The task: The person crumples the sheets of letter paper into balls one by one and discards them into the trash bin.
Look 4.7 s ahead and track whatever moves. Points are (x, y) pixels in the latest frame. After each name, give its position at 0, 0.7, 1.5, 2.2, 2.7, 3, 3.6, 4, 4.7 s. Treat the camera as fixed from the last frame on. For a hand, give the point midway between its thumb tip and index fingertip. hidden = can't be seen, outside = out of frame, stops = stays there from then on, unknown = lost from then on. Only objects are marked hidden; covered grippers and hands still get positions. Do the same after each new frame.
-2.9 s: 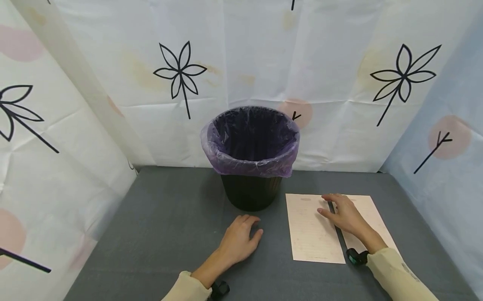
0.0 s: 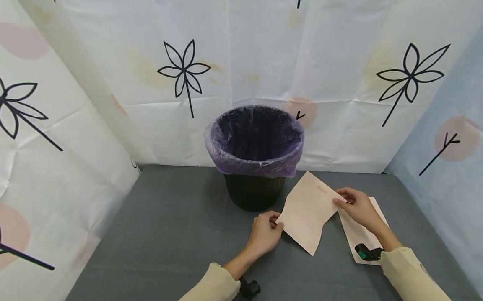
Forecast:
peach sheet of letter paper: (309, 212) (309, 207) (308, 209) (301, 212) (300, 213) (300, 213) (304, 218) (303, 221) (300, 217)
left hand: (282, 222) (278, 210) (283, 204) (285, 203) (279, 204) (280, 206) (282, 215) (282, 220) (281, 211)
right hand: (334, 197) (340, 212) (334, 225) (325, 231) (325, 229) (321, 232) (328, 216) (333, 212) (327, 223)

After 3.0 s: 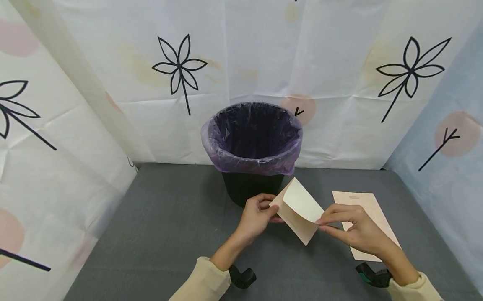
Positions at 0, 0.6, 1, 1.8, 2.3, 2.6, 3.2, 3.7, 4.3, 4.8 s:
peach sheet of letter paper: (299, 211) (303, 216) (302, 219) (298, 215) (298, 210) (299, 210) (299, 212) (298, 212) (296, 207) (280, 204)
left hand: (279, 204) (280, 213) (281, 218) (280, 209) (280, 202) (280, 202) (280, 207) (278, 207) (274, 207) (268, 198)
right hand: (319, 230) (326, 214) (332, 209) (326, 221) (321, 228) (320, 230) (319, 231) (321, 207) (318, 200) (298, 193)

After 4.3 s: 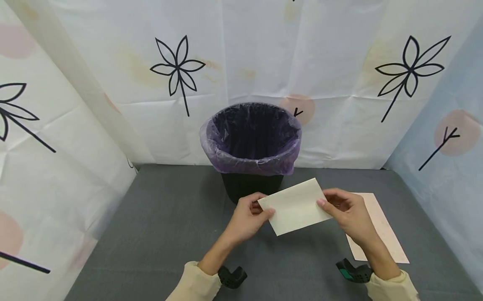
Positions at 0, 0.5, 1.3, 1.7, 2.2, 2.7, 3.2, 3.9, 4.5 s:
peach sheet of letter paper: (295, 207) (279, 205) (271, 194) (271, 197) (270, 203) stops
left hand: (273, 208) (267, 199) (253, 192) (249, 189) (247, 191) (248, 191) (254, 198) stops
right hand: (318, 200) (297, 194) (287, 195) (286, 193) (285, 194) (287, 193) (285, 195) (288, 188) (285, 192)

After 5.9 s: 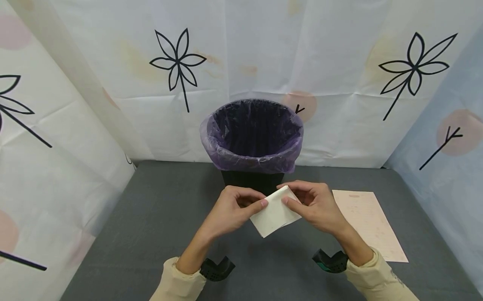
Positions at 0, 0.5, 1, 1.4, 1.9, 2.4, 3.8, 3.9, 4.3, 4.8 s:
peach sheet of letter paper: (274, 211) (272, 212) (271, 214) (270, 214) (269, 212) (269, 210) (270, 204) (270, 204) (274, 201) (273, 196)
left hand: (268, 205) (264, 203) (264, 203) (263, 199) (262, 198) (259, 196) (260, 196) (260, 195) (267, 200) (269, 198)
right hand: (281, 195) (278, 198) (277, 200) (276, 203) (273, 204) (270, 216) (271, 203) (271, 203) (273, 202) (273, 197)

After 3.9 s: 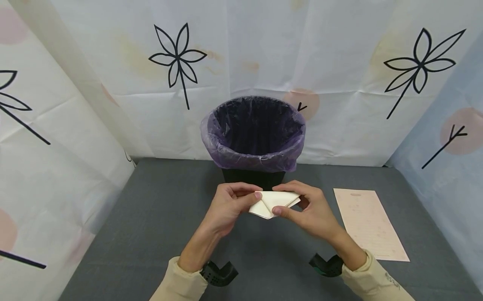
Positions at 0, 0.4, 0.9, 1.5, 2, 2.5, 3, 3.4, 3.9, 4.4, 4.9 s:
peach sheet of letter paper: (272, 203) (275, 200) (274, 195) (271, 196) (272, 198) (274, 198) (270, 188) (271, 192) stops
left hand: (261, 195) (268, 199) (270, 197) (266, 196) (268, 199) (273, 203) (270, 195) (274, 198) (272, 199) (271, 195) (267, 194)
right hand: (273, 202) (275, 202) (274, 197) (279, 194) (284, 192) (283, 192) (277, 201) stops

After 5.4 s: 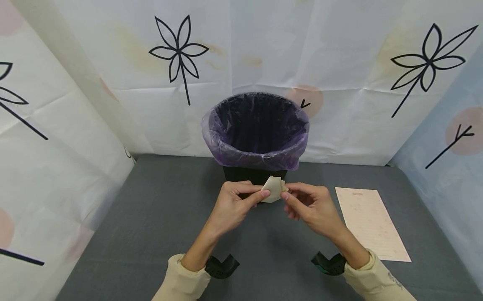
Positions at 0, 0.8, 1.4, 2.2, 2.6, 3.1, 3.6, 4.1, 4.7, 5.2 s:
peach sheet of letter paper: (273, 189) (273, 187) (276, 186) (276, 196) (277, 200) (276, 200) (274, 200) (273, 197) (275, 193) (276, 194)

